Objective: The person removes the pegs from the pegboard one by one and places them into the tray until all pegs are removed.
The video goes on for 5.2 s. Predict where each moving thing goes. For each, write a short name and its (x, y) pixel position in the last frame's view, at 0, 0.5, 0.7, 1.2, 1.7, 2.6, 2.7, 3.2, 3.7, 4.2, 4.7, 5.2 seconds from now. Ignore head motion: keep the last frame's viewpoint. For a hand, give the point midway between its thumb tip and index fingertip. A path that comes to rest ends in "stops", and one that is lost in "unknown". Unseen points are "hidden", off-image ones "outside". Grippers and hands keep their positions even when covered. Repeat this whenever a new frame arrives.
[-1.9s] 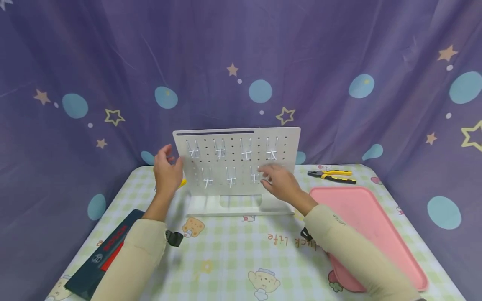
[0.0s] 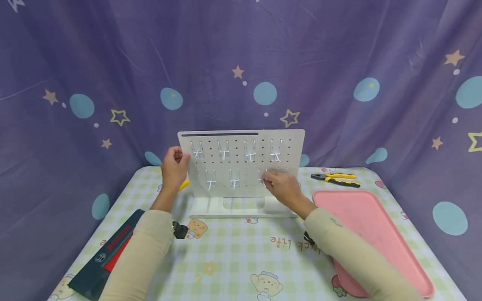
white wire peg hook: (262, 178) (284, 182) (292, 182) (309, 189) (322, 198) stops
right hand: (258, 180) (278, 186) (286, 186) (304, 191) (316, 198) (319, 202) (319, 199) (308, 186) (268, 183) (242, 184) (230, 182) (231, 181)

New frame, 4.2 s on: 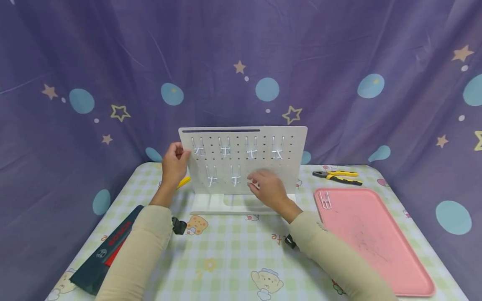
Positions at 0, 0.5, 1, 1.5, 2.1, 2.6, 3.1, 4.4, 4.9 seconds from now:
white wire peg hook: (236, 175) (235, 175) (235, 176) (235, 176) (235, 176) (249, 179) (267, 186) (329, 181) (341, 190)
right hand: (243, 181) (231, 180) (231, 179) (231, 178) (232, 179) (245, 184) (263, 190) (325, 185) (338, 192)

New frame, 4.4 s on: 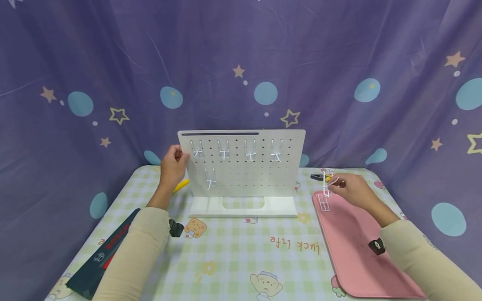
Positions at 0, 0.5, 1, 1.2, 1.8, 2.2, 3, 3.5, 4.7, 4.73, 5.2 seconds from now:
white wire peg hook: (328, 183) (340, 192) (340, 203) stops
right hand: (323, 187) (335, 194) (336, 204) (336, 206) (342, 200) (336, 189) (298, 192) (276, 193) (216, 185) (215, 185) (206, 183)

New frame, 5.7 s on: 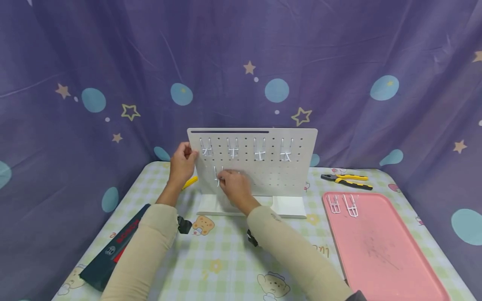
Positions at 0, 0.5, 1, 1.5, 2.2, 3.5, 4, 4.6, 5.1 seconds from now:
white wire peg hook: (218, 176) (217, 177) (217, 177) (228, 181) (252, 186) (324, 193) (352, 188) (373, 197) (369, 206)
right hand: (213, 179) (213, 180) (213, 181) (223, 186) (247, 192) (318, 194) (346, 189) (365, 196) (361, 206)

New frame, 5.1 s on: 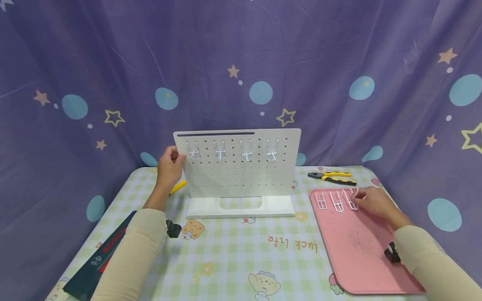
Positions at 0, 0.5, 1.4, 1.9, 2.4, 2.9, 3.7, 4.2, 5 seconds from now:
white wire peg hook: (271, 150) (271, 150) (271, 150) (271, 150) (271, 150) (272, 150) (273, 151) (273, 150) (289, 154)
right hand: (346, 201) (348, 203) (351, 179) (318, 171) (290, 159) (272, 155) (267, 153) (267, 153) (283, 158)

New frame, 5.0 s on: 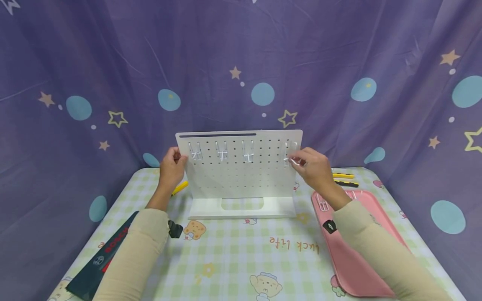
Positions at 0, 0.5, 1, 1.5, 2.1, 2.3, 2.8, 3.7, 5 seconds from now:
white wire peg hook: (291, 155) (318, 159) (343, 169) (367, 178) (370, 201) (369, 203) (369, 204) (368, 203) hidden
right hand: (284, 159) (313, 164) (337, 172) (361, 182) (365, 203) (364, 206) (363, 207) (373, 195) (306, 165)

